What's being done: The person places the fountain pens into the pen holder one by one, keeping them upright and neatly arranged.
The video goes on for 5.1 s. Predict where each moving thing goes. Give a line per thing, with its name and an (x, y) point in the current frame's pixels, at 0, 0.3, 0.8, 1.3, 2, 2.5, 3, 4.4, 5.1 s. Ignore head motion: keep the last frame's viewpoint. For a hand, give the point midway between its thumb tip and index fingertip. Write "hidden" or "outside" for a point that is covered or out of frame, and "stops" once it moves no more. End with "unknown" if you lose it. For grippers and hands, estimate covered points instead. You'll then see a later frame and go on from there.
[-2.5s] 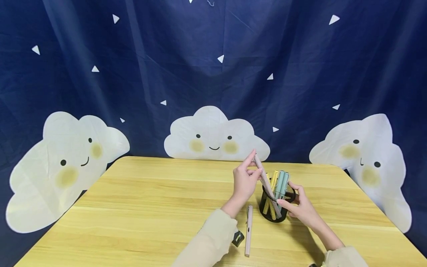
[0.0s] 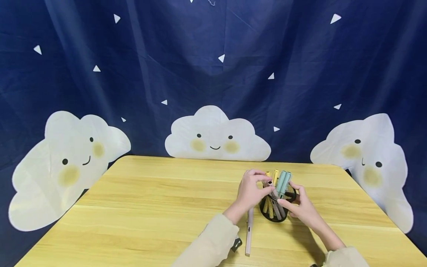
left hand: (273, 184) (272, 182) (267, 178) (263, 181) (255, 187) (253, 197) (251, 203) (250, 215) (252, 216)

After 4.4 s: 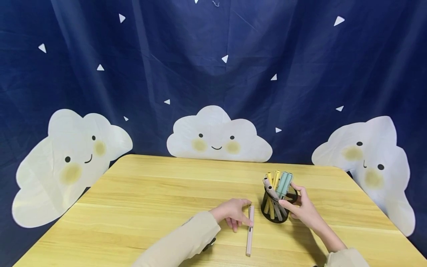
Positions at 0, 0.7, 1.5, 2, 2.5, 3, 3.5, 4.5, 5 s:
pale pink fountain pen: (250, 231) (250, 230) (246, 225) (244, 212) (244, 208) (245, 204) (251, 197) (258, 184) (261, 182)
left hand: (251, 215) (253, 216) (251, 215) (248, 203) (249, 196) (251, 191) (254, 181) (263, 169) (264, 166)

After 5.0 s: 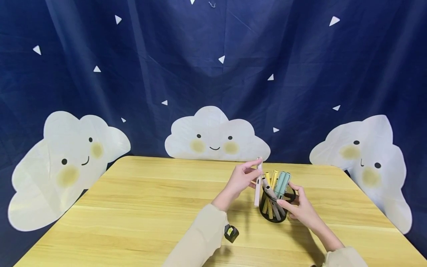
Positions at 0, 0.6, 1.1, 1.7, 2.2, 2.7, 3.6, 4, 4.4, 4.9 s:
pale pink fountain pen: (259, 182) (262, 177) (266, 172) (267, 173) (267, 175) (268, 179) (275, 188) (275, 190) (275, 190) (276, 196)
left hand: (262, 166) (262, 160) (260, 154) (259, 153) (259, 157) (264, 160) (272, 170) (271, 173) (271, 174) (275, 177)

